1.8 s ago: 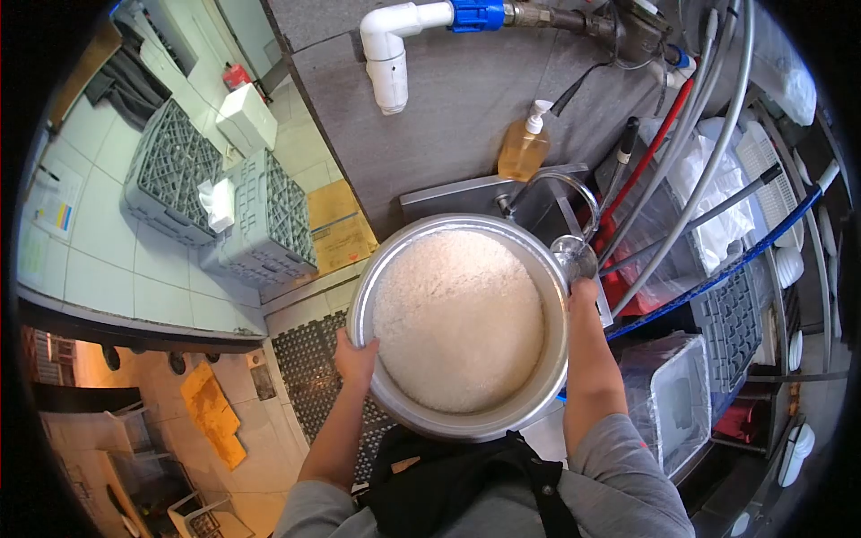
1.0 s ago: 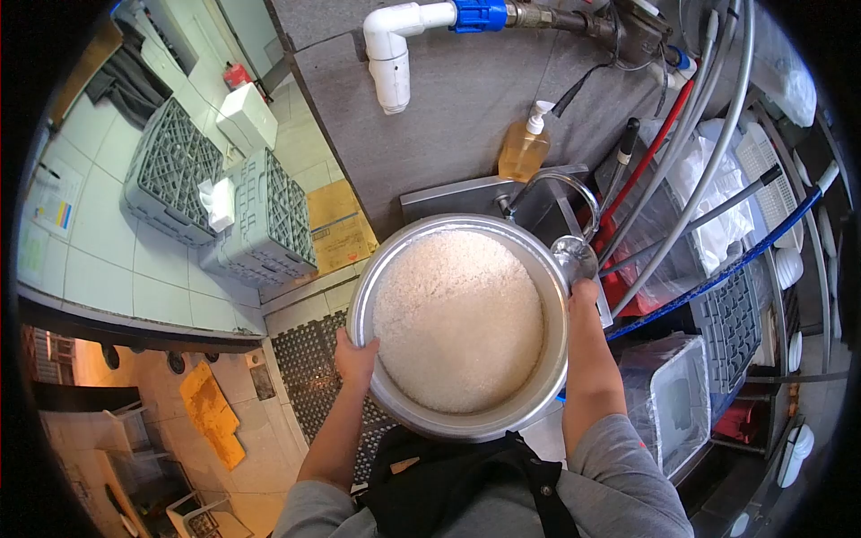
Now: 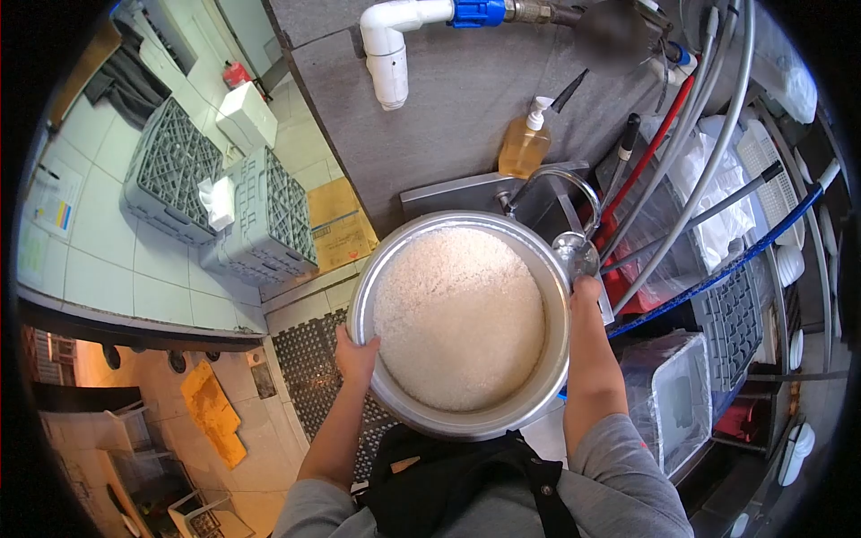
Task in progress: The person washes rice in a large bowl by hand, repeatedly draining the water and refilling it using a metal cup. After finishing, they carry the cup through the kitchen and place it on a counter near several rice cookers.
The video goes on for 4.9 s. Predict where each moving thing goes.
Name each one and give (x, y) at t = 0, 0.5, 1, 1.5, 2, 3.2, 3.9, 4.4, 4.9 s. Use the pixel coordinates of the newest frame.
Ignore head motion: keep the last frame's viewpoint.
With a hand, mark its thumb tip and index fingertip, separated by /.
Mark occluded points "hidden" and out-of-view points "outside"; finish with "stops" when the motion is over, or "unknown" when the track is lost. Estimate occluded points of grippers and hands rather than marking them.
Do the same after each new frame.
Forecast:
stainless steel cup: (574, 256) (579, 258) (640, 234) (633, 174) (603, 265) (574, 259) stops
right hand: (580, 276)/(575, 275) (584, 281)/(583, 277) (643, 262)/(647, 252) (655, 226)/(678, 200) (600, 281)/(598, 278) (579, 280)/(578, 285) stops

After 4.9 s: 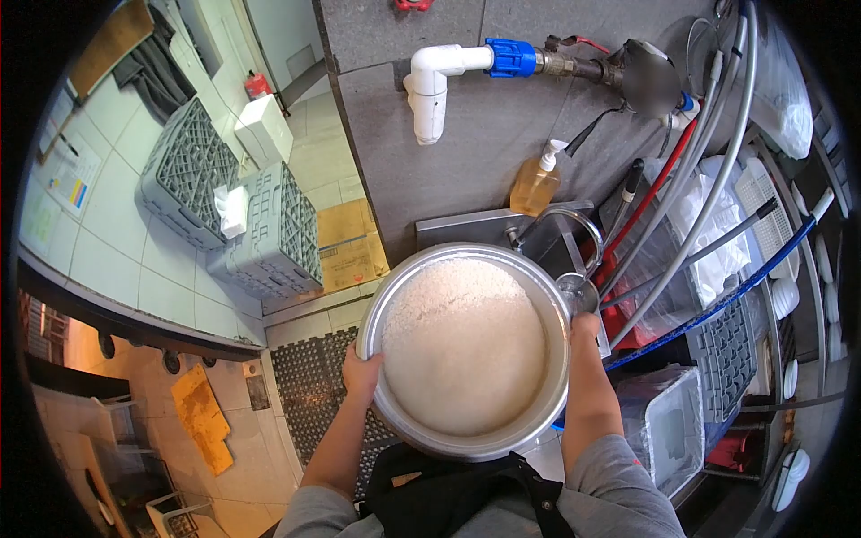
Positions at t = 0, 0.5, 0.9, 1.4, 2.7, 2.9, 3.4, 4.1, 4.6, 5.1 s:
stainless steel cup: (576, 295) (576, 295) (576, 295) (576, 296) (576, 296) (575, 296) (575, 295) (631, 286) (630, 236) (633, 228)
left hand: (380, 356)/(358, 341) (380, 356)/(358, 341) (380, 356)/(359, 341) (381, 357)/(358, 342) (382, 356)/(360, 342) (382, 356)/(361, 342) (381, 356)/(359, 342) (381, 354)/(364, 346) (386, 355)/(379, 356) (375, 343)/(376, 354)
right hand: (581, 314)/(575, 317) (579, 314)/(574, 318) (581, 313)/(576, 316) (580, 314)/(575, 316) (579, 313)/(573, 317) (575, 317)/(573, 320) (576, 315)/(574, 317) (632, 308)/(629, 304) (644, 267)/(652, 256) (637, 265)/(648, 252)

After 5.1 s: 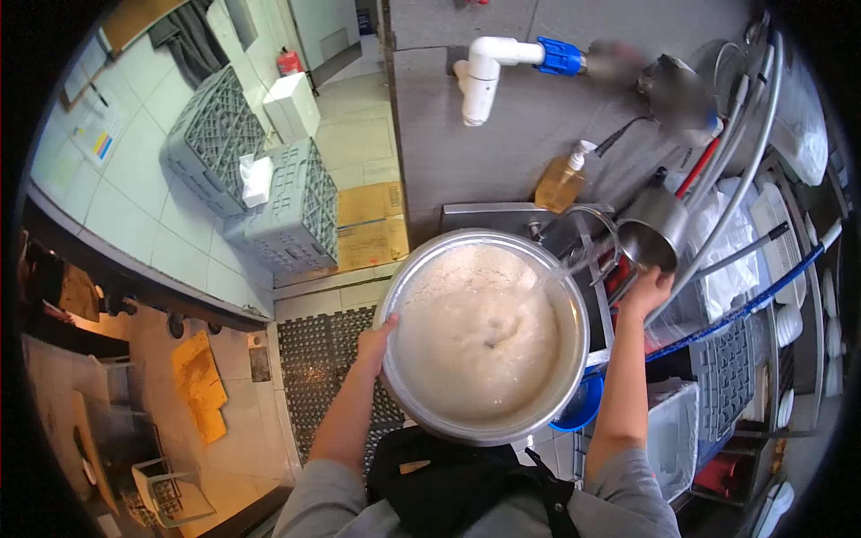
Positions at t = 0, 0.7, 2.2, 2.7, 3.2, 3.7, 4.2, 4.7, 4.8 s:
stainless steel cup: (652, 230) (595, 292) stops
right hand: (654, 266)/(665, 254) (594, 311)/(592, 314) (595, 302)/(592, 312) (594, 311)/(591, 314) stops

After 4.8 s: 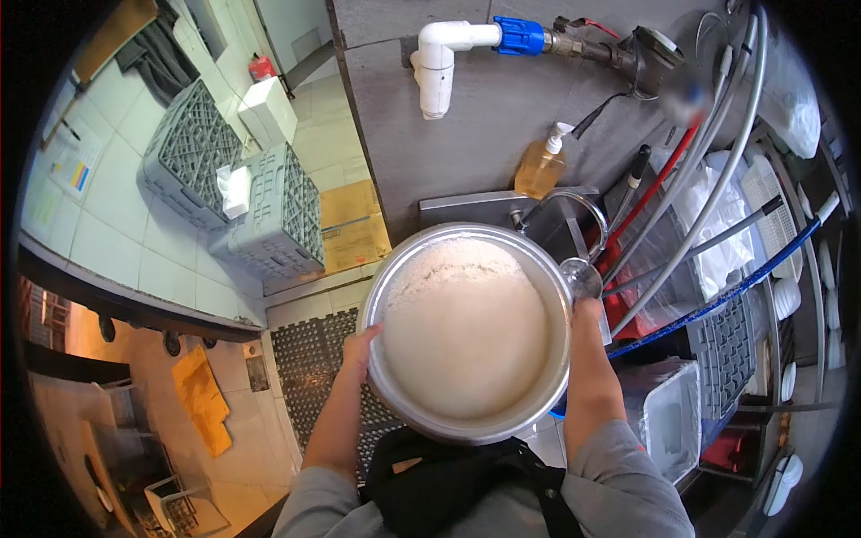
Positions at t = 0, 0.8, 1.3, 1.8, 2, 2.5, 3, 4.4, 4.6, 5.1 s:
stainless steel cup: (580, 280) (580, 280) (580, 280) (580, 280) (580, 280) (615, 281) (646, 219) (579, 280) stops
left hand: (378, 326)/(378, 331) (378, 326)/(377, 331) (378, 326)/(378, 331) (379, 326)/(378, 331) (378, 326)/(377, 332) (368, 317)/(375, 332) (358, 315)/(376, 324) (380, 323)/(362, 299) (429, 301)/(427, 270) (519, 286)/(503, 271)
right hand: (581, 299)/(577, 301) (582, 295)/(578, 299) (583, 297)/(579, 299) (584, 299)/(578, 299) (584, 298)/(579, 299) (618, 298)/(613, 296) (666, 251)/(672, 257) (579, 298)/(575, 302) (581, 300)/(586, 303) (587, 294)/(594, 300)

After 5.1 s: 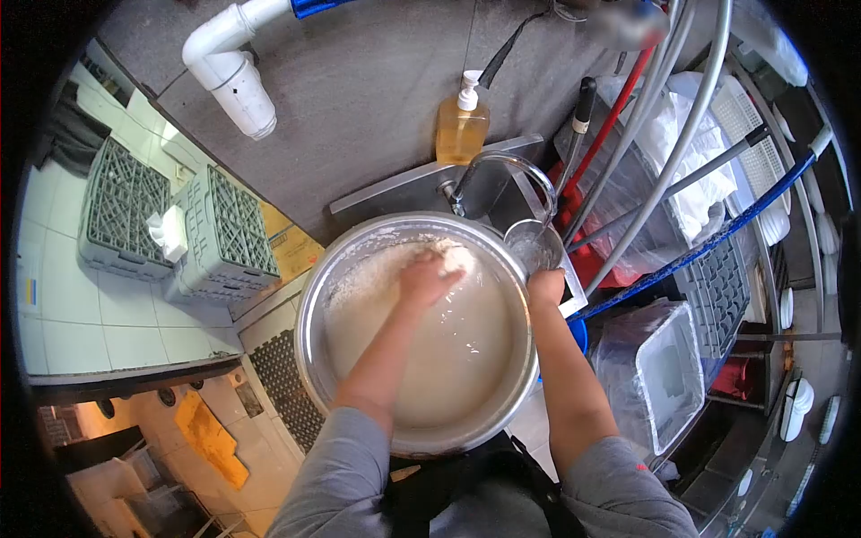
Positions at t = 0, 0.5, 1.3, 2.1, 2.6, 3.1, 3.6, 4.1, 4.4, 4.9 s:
left hand: (460, 276)/(440, 260) (463, 401)/(479, 381) (374, 337)/(373, 303) (488, 368)/(495, 360) (335, 312)/(342, 280) (467, 414)/(461, 409) (394, 246)/(368, 212) (447, 307)/(454, 273) (376, 307)/(375, 280) (427, 413)/(432, 388)
right hand: (545, 268)/(555, 272) (543, 270)/(554, 274) (541, 270)/(547, 274) (542, 271)/(546, 276) (541, 271)/(542, 276) (540, 271)/(547, 275) (540, 271)/(542, 274) stops

